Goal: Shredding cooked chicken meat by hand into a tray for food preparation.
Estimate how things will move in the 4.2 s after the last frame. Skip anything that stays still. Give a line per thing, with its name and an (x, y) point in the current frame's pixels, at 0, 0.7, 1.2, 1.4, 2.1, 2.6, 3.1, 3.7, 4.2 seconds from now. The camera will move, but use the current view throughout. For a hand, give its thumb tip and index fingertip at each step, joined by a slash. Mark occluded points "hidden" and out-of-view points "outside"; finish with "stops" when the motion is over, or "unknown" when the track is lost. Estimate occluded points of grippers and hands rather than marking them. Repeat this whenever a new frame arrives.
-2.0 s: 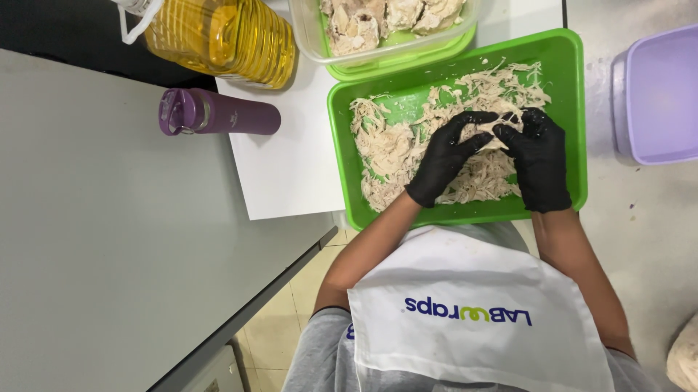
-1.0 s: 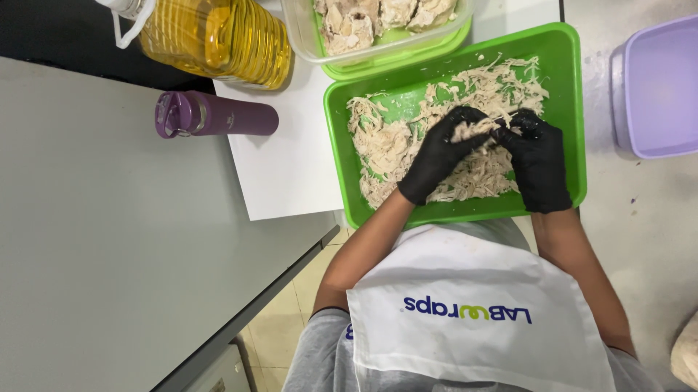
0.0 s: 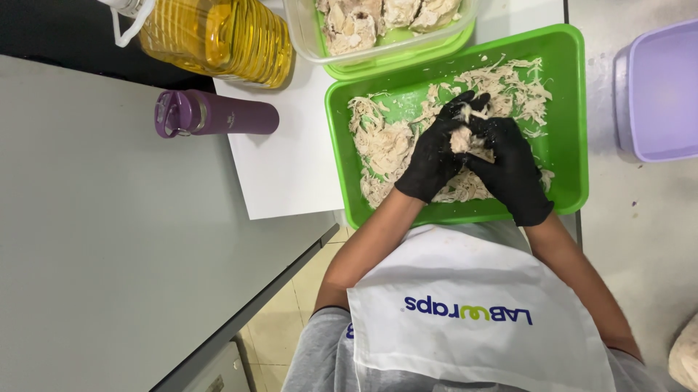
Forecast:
small cooked chicken piece: (461, 138) (482, 126) (475, 129) (465, 124) (479, 126) (495, 123) hidden hidden hidden
large cooked chicken chunk: (387, 146) (387, 146) (387, 146) (387, 146) (387, 146) (387, 146) (387, 146) (387, 139) (443, 147)
left hand: (458, 118)/(474, 92) (481, 138)/(477, 115) (482, 136)/(484, 117) (469, 121)/(470, 104) (472, 133)/(476, 114) (484, 137)/(480, 127) (459, 127)/(455, 119) (391, 141)/(386, 120) (439, 154)/(435, 127)
right hand: (462, 157)/(472, 123) (489, 136)/(492, 120) (498, 134)/(504, 119) (496, 143)/(496, 131) (489, 134)/(493, 115) (512, 128)/(512, 110) (505, 150)/(499, 140) (475, 160)/(467, 147) (447, 157)/(451, 135)

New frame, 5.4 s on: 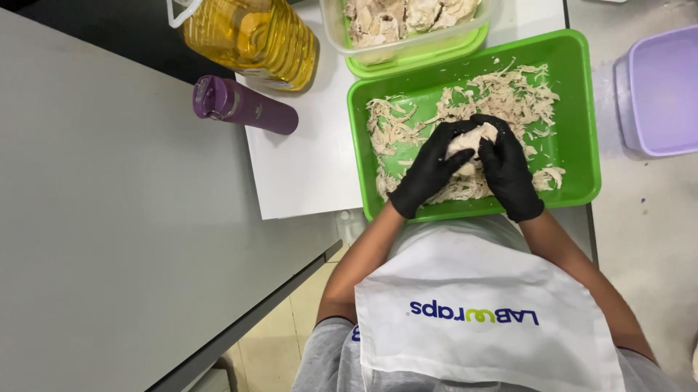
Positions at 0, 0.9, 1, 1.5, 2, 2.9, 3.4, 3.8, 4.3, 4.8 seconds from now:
cooked chicken strip: hidden (506, 119) (496, 118) (479, 121) (495, 112) (464, 113) (484, 114) (472, 121) (464, 121) (469, 137)
left hand: (471, 151)/(469, 125) (471, 116)/(475, 109) (487, 124)/(484, 111) (480, 126)/(480, 114) (494, 125)/(490, 106) (473, 118)/(478, 107) (477, 121)/(478, 106) (483, 130)/(481, 115) (472, 129)/(473, 117) (478, 142)/(464, 127)
right hand: (479, 139)/(476, 119) (507, 117)/(499, 98) (495, 125)/(493, 104) (515, 113)/(513, 103) (506, 114)/(510, 101) (507, 120)/(509, 110) (500, 118)/(512, 99) (492, 123)/(495, 101) (481, 131)/(482, 110) (480, 140)/(483, 120)

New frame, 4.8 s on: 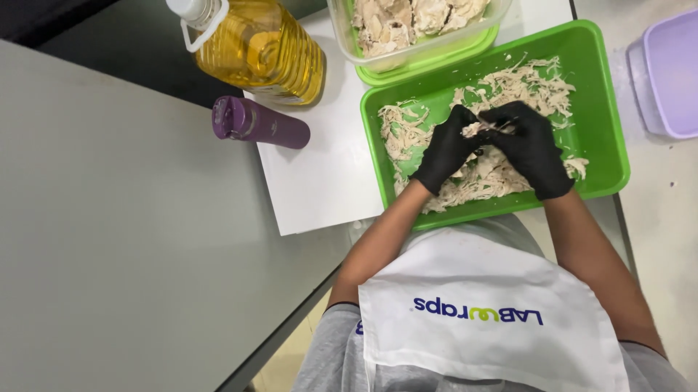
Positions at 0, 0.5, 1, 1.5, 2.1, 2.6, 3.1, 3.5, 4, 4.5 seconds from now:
large cooked chicken chunk: (480, 158) (480, 158) (487, 145) (489, 144) (505, 118) (509, 120) (508, 150) stops
cooked chicken strip: hidden hidden hidden hidden hidden hidden (479, 100) (504, 108) (498, 113) (509, 110)
left hand: (487, 134)/(473, 120) (483, 132)/(490, 121) (500, 112)/(501, 114) (491, 115)/(490, 110) (505, 115)/(503, 90) (523, 133)/(515, 99) (492, 110)/(480, 99) (504, 116)/(505, 107) (489, 110)/(483, 104) (505, 114)/(511, 97)
right hand: (489, 130)/(491, 110) (527, 122)/(524, 109) (521, 114)/(518, 102) (501, 128)/(506, 96) (502, 128)/(509, 109) (521, 98)/(526, 98) (516, 106)/(526, 114) (513, 117)/(518, 104) (522, 112)/(529, 100) (530, 113)/(542, 97)

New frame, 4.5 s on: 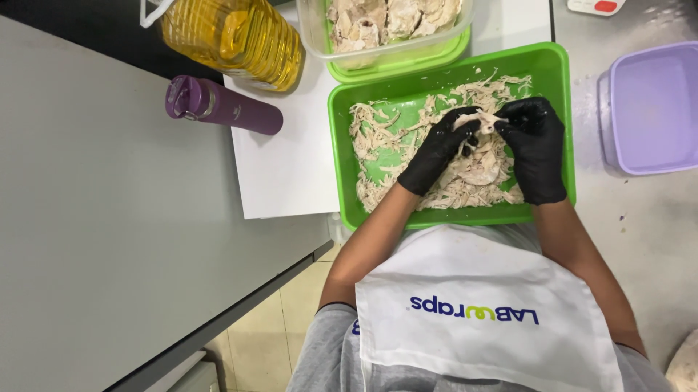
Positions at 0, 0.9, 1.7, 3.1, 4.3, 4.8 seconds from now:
cooked chicken strip: (478, 121) (468, 123) (448, 123) (438, 117) (470, 125) (454, 116)
left hand: (474, 125)/(481, 108) (474, 130)/(480, 118) (466, 129)/(464, 118) (456, 118)/(455, 112) (473, 130)/(478, 113) (450, 112)/(456, 99)
right hand: (497, 125)/(510, 111) (538, 108)/(539, 100) (492, 138)/(493, 131) (516, 112)/(523, 103) (476, 131)/(475, 111) (512, 111)/(522, 96)

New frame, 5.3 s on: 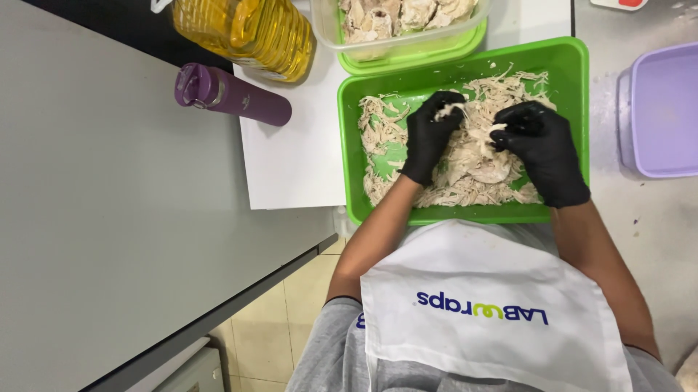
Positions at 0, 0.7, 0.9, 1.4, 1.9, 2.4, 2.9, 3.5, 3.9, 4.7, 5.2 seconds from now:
cooked chicken strip: (448, 110) (453, 114) (472, 125) (426, 111) (461, 126) (476, 122) (470, 130) (457, 120) (449, 128) (477, 123) hidden
left hand: (462, 113)/(463, 99) (464, 121)/(467, 107) (480, 131)/(482, 113) (441, 107)/(439, 97) (475, 129)/(470, 85) (477, 127)/(481, 108) (477, 136)/(478, 122) (448, 112)/(455, 90) (448, 102)/(469, 85) (476, 127)/(472, 113) (432, 105)/(424, 106)
right hand: (496, 137)/(498, 121) (490, 137)/(497, 122) (497, 129)/(498, 117) (504, 173)/(497, 163) (472, 137)/(463, 115) (493, 127)/(493, 115) (489, 142)/(487, 130) (486, 141)/(480, 120) (455, 140)/(459, 116) (485, 136)/(489, 124) (527, 141)/(519, 116)

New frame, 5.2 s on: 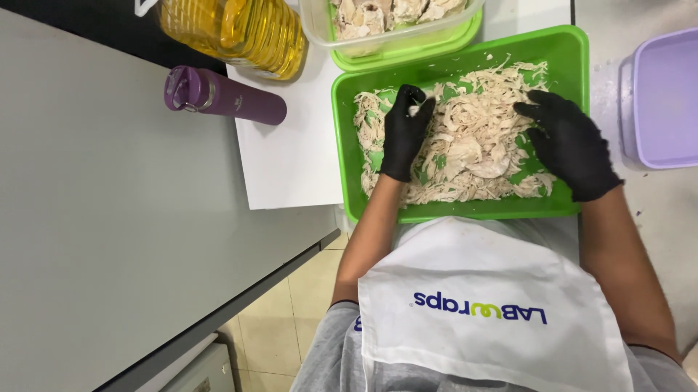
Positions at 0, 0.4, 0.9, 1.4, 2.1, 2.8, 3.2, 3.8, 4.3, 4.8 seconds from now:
large cooked chicken chunk: (485, 158) (479, 155) (503, 105) (530, 112) (526, 112) (521, 121) (505, 125) (521, 114) (519, 110) (504, 119)
left hand: (431, 99)/(423, 100) (448, 128)/(441, 109) (492, 131)/(495, 106) (469, 116)/(472, 103) (486, 126)/(495, 109) (474, 114)/(481, 103) (459, 92)/(484, 97) (489, 122)/(495, 103) (472, 115)/(478, 101) (498, 126)/(500, 97)
right hand: (529, 132)/(520, 107) (498, 169)/(487, 146) (508, 123)/(509, 100) (516, 118)/(517, 104) (501, 124)/(509, 108) (497, 127)/(506, 108) (486, 128)/(498, 109) (502, 124)/(506, 110) (507, 117)/(509, 101) (506, 101)/(511, 101)

